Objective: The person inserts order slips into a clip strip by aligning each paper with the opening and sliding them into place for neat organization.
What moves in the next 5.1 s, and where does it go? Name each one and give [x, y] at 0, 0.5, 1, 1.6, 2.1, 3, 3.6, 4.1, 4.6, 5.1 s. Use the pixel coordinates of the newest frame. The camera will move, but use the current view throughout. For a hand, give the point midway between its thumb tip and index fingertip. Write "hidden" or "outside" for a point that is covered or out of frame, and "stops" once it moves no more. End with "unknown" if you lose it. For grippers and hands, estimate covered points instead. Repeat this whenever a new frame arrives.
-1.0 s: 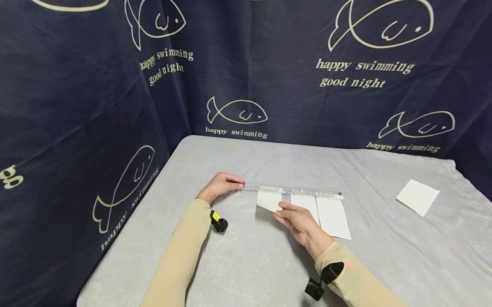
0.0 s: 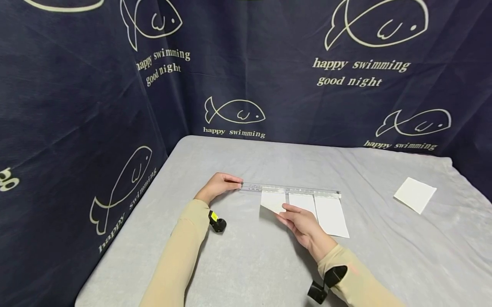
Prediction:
right hand: [288, 211] [288, 212] [289, 213] [289, 213] [289, 218] [300, 220] [311, 212] [317, 208] [331, 207] [343, 205]

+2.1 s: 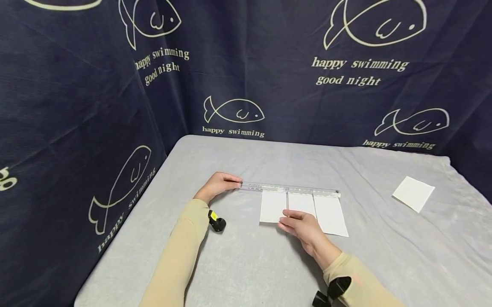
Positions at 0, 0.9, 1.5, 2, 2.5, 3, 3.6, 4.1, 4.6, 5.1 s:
right hand: [288, 217] [299, 219] [310, 211] [317, 207] [330, 206] [342, 204] [352, 203] [366, 202] [376, 202] [386, 202]

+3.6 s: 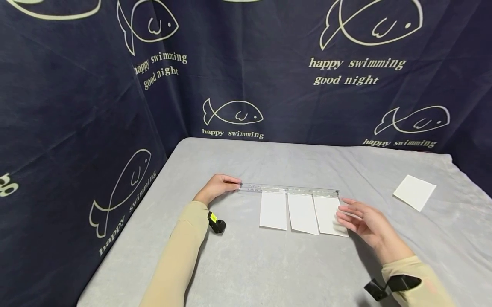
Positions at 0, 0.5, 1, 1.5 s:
right hand: [351, 203] [364, 202] [375, 201] [385, 201]

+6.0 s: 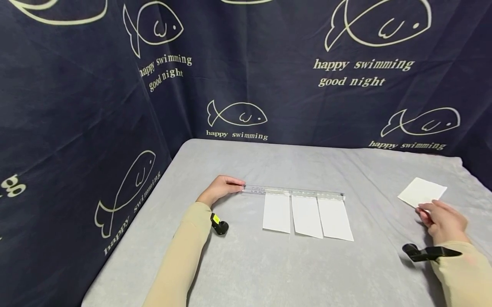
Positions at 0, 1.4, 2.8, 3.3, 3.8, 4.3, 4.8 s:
white paper order slip: [422, 194] hidden [408, 187] [400, 182] [391, 181] [386, 180] [377, 177]

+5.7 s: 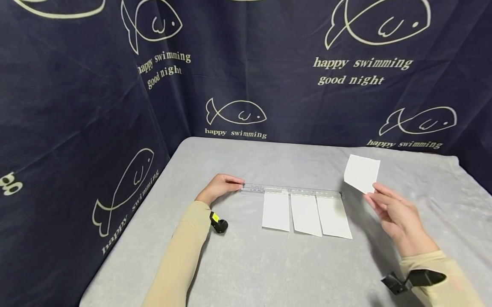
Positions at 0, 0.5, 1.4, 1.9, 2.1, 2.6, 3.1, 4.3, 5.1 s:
white paper order slip: [361, 174] [352, 173] [332, 174] [322, 176] [318, 176] [308, 178] [299, 179] [274, 189] [257, 197]
right hand: [377, 190] [368, 190] [349, 190] [339, 191] [334, 192] [326, 194] [316, 196] [291, 204] [274, 212]

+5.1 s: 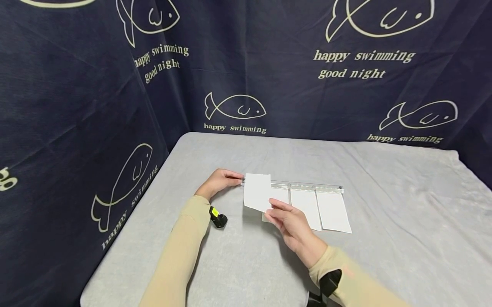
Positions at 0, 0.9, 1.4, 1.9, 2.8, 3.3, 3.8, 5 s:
white paper order slip: [257, 193] [246, 203] [245, 202] [246, 199] stops
right hand: [274, 207] [262, 217] [259, 215] [260, 212] stops

